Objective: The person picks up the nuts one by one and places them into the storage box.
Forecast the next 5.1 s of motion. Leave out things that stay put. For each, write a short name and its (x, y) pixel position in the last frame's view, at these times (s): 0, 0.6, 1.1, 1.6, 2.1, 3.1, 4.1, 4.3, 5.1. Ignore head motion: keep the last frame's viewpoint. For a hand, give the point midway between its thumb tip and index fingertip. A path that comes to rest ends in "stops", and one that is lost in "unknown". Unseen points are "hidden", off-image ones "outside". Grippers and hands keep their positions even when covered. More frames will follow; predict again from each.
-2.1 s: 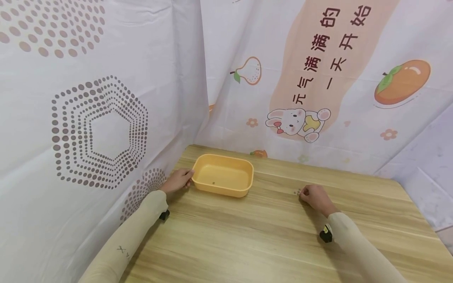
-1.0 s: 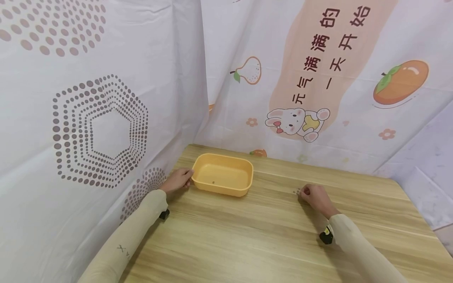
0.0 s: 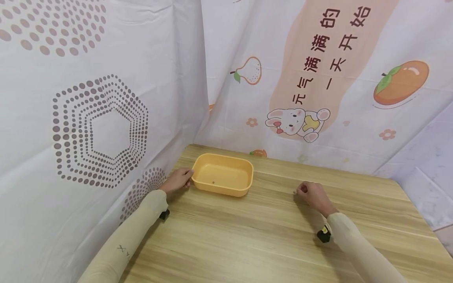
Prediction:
right hand: (298, 192) (294, 189) (290, 188) (286, 186) (281, 185) (270, 182) (259, 181) (256, 180) (247, 181)

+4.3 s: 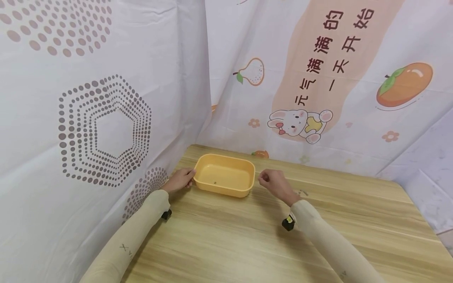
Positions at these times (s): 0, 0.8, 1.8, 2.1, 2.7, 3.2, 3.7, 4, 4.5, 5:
small metal nut: hidden (250, 180) (250, 182) (250, 182) (214, 183) stops
right hand: (258, 181) (249, 181) (248, 184) (249, 184) (250, 184) (256, 184) (265, 186) (270, 188) (279, 192) (288, 195)

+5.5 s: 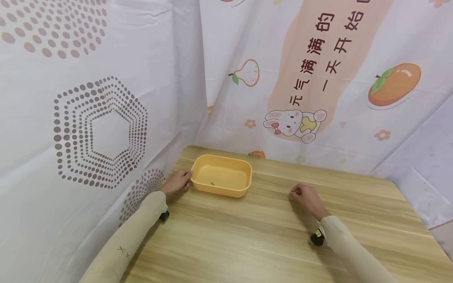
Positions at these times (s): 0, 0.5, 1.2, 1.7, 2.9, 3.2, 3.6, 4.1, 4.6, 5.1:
right hand: (291, 195) (299, 197) (305, 197) (304, 197) (306, 198) (306, 199) (304, 196) (302, 195) (297, 193) (295, 192)

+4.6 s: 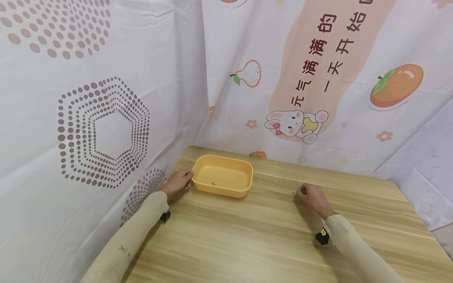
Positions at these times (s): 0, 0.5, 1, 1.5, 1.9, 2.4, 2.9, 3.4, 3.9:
right hand: (299, 194) (296, 193) (293, 191) (290, 190) (286, 189) (283, 188) (277, 186) (274, 186) (267, 183)

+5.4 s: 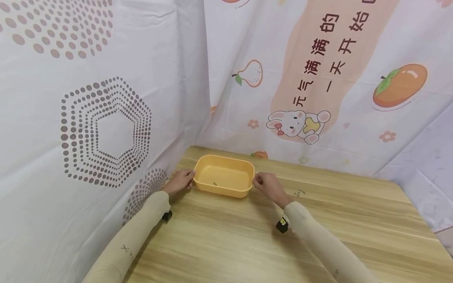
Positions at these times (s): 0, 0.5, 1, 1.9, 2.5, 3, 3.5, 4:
small metal nut: (253, 182) (251, 182) (251, 183) (216, 183) stops
right hand: (252, 183) (251, 184) (250, 184) (260, 187) (274, 192) (287, 195) (293, 197) (300, 199)

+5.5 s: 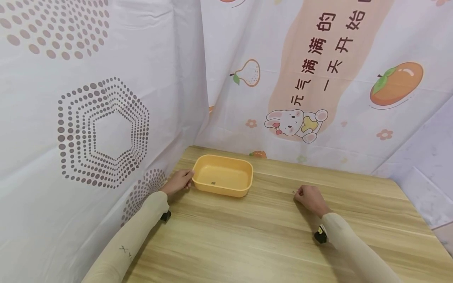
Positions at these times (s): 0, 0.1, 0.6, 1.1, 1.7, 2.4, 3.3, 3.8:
small metal nut: (295, 197) (296, 197) (296, 196) (296, 195) (295, 194) (293, 193) (287, 190) (283, 188)
right hand: (299, 197) (299, 197) (298, 195) (298, 195) (297, 195) (296, 194) (288, 191) (284, 190)

